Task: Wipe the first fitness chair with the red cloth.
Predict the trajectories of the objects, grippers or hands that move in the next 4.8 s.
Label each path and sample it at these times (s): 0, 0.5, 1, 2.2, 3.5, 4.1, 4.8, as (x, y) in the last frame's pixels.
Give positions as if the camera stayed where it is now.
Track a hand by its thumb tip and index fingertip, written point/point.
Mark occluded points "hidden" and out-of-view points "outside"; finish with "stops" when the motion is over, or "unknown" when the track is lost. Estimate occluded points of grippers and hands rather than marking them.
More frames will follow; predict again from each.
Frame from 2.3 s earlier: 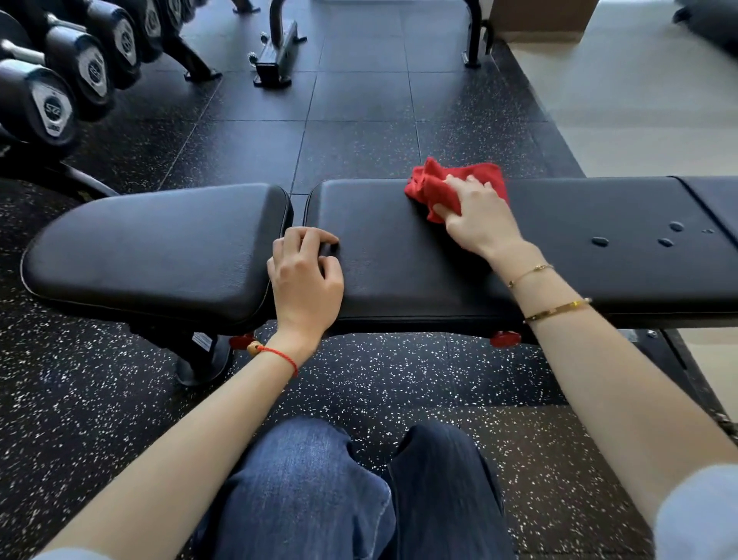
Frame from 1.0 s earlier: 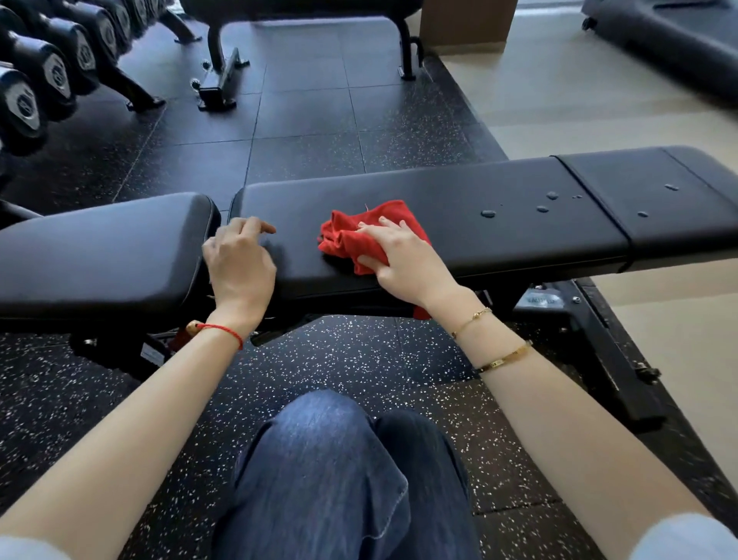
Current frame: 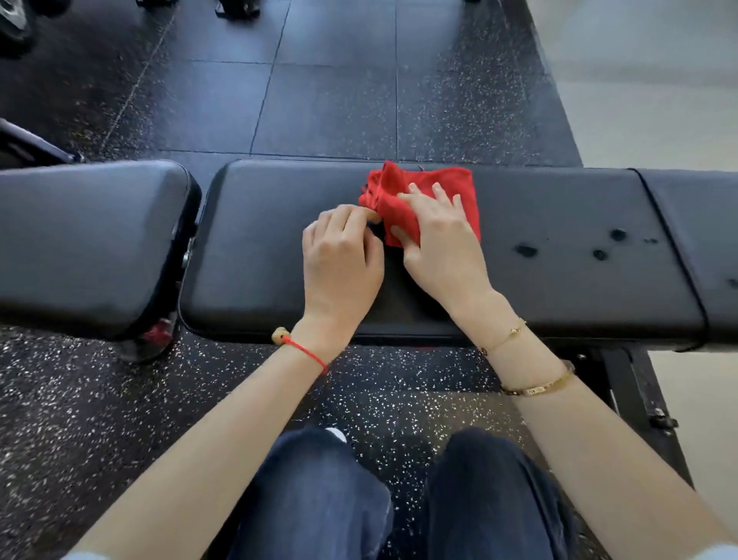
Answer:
red cloth: (421, 199) (479, 212) (500, 251) (519, 200) (495, 219) (506, 235) (478, 214)
left hand: (361, 235)/(372, 225) (377, 253)/(385, 253) (376, 257)/(382, 262) (395, 249)/(408, 240) (388, 253)/(396, 238) stops
right hand: (398, 229)/(400, 193) (460, 237)/(462, 201) (487, 278)/(484, 237) (503, 224)/(498, 188) (478, 246)/(471, 208) (488, 264)/(478, 225) (467, 244)/(458, 204)

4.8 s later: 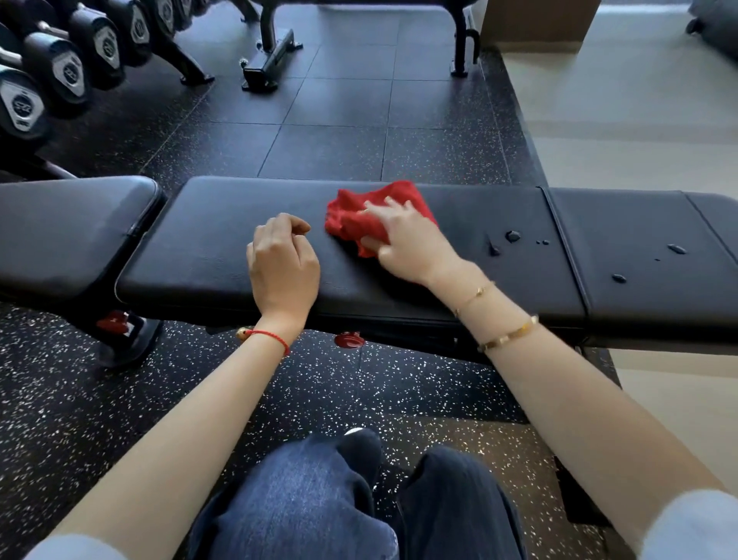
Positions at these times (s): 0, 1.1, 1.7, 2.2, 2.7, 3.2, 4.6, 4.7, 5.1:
red cloth: (378, 214) (359, 184) (436, 183) (450, 272) (477, 233) (519, 224) (506, 194) (486, 195) (505, 278)
left hand: (291, 241)/(304, 231) (292, 239)/(301, 234) (294, 242)/(305, 239) (337, 250)/(348, 238) (404, 252)/(410, 237) (404, 255)/(410, 244) (404, 253)/(411, 255) stops
right hand: (367, 238)/(363, 206) (348, 204)/(347, 179) (423, 204)/(428, 179) (436, 309)/(428, 270) (455, 256)/(457, 222) (497, 240)/(502, 209) (487, 205)/(493, 186) (469, 209)/(473, 190) (490, 309)/(483, 271)

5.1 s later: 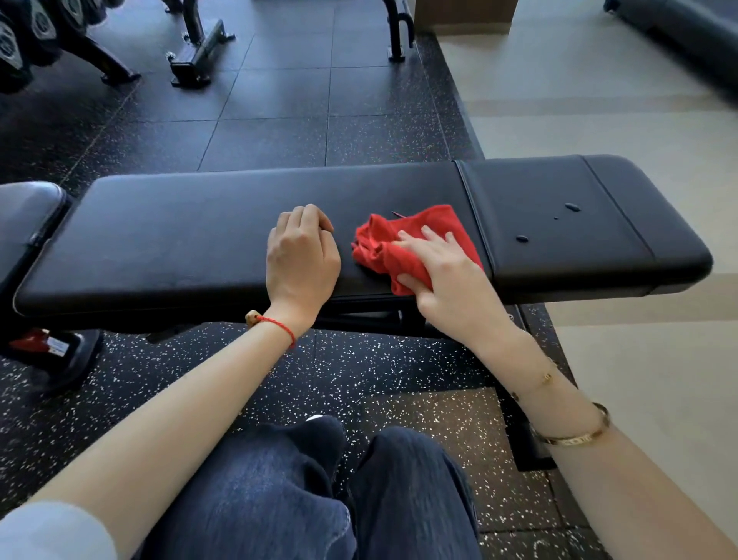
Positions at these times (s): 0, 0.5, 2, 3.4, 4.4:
red cloth: (414, 245) (403, 266) (392, 166) (407, 237) (490, 242)
left hand: (316, 233)/(325, 234) (315, 232)/(325, 235) (322, 229)/(327, 232) (317, 234)/(325, 241) (338, 236)/(344, 224)
right hand: (403, 276)/(394, 241) (386, 301)/(379, 264) (375, 182)/(377, 159) (396, 268)/(385, 233) (491, 266)/(475, 231)

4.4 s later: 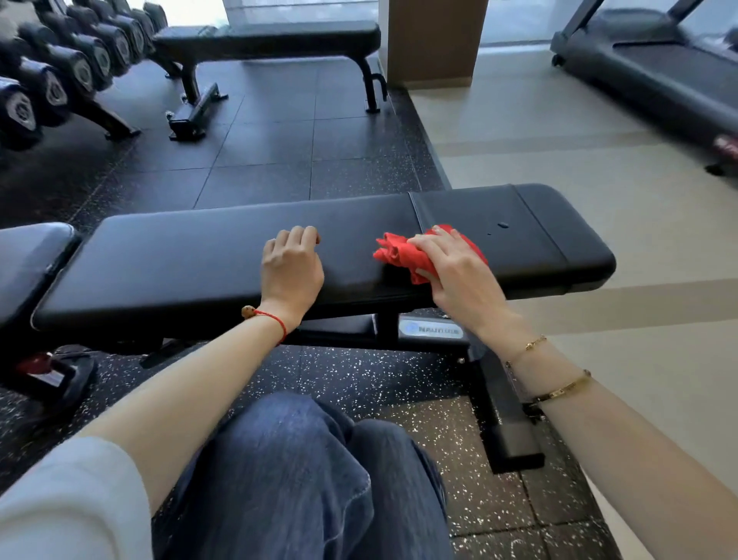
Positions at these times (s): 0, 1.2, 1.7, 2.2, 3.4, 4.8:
red cloth: (426, 252) (457, 236) (449, 233) (459, 229) (448, 224) (433, 213)
left hand: (307, 254)/(312, 245) (391, 240)/(395, 236) (390, 241)/(396, 246) (394, 240)/(401, 248) (382, 251)/(370, 238) (383, 251)/(372, 236)
right hand: (428, 271)/(414, 244) (454, 260)/(442, 236) (443, 257)/(430, 234) (451, 251)/(439, 228) (439, 244)/(428, 221) (429, 232)/(419, 212)

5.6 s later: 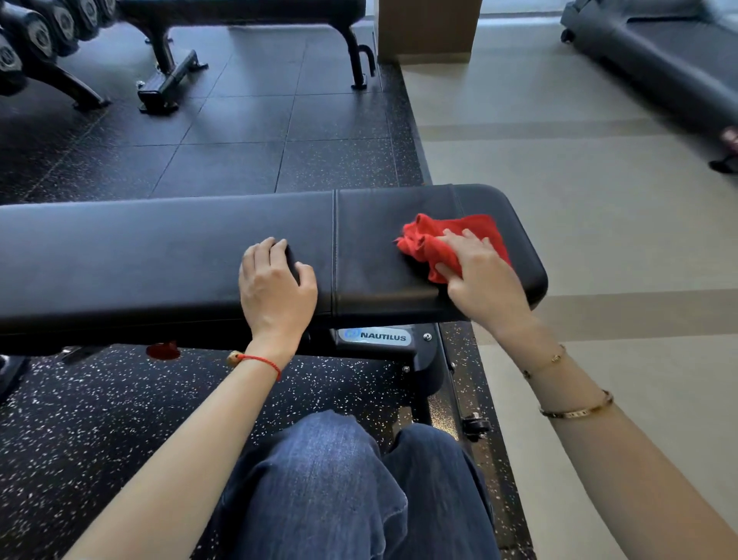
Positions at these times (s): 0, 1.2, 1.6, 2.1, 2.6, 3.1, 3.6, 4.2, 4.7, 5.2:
red cloth: (451, 244) (406, 252) (353, 199) (477, 201) (507, 239) (426, 285) (439, 292) (486, 265) (463, 191) (356, 230)
right hand: (443, 265)/(438, 235) (403, 277)/(391, 247) (339, 215)/(336, 196) (464, 217)/(467, 199) (501, 257)/(502, 232) (417, 324)/(405, 277) (427, 327)/(423, 278) (470, 279)/(474, 248) (438, 194)/(444, 184) (350, 263)/(340, 229)

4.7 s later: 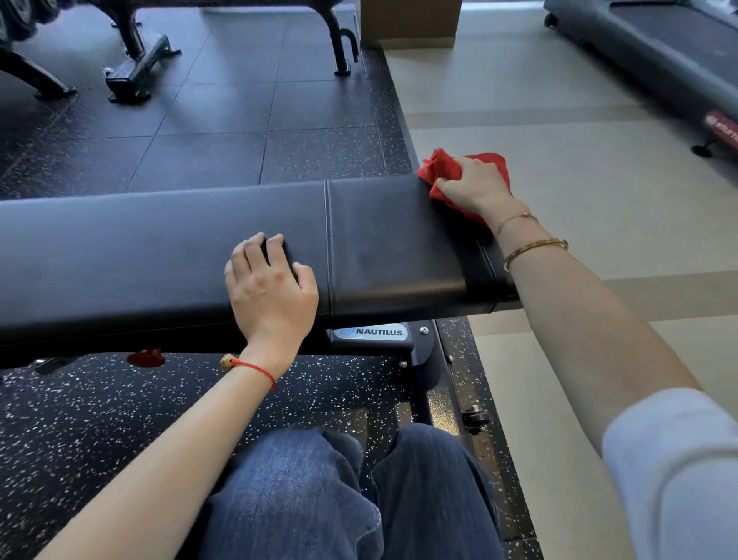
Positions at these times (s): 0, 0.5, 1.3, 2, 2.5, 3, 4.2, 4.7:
red cloth: (464, 180) (354, 224) (499, 287) (446, 291) (394, 298) (295, 313) (509, 277) (497, 242)
left hand: (293, 267)/(273, 244) (294, 268)/(275, 247) (293, 267)/(274, 245) (293, 264)/(275, 240) (209, 285)/(208, 270) (208, 283)/(208, 271) (298, 267)/(311, 261) (309, 267)/(317, 257)
right hand: (437, 183)/(443, 173) (348, 259)/(335, 223) (481, 317)/(489, 276) (429, 325)/(430, 279) (406, 324)/(378, 292) (303, 332)/(268, 310) (502, 311)/(504, 263) (475, 251)/(470, 223)

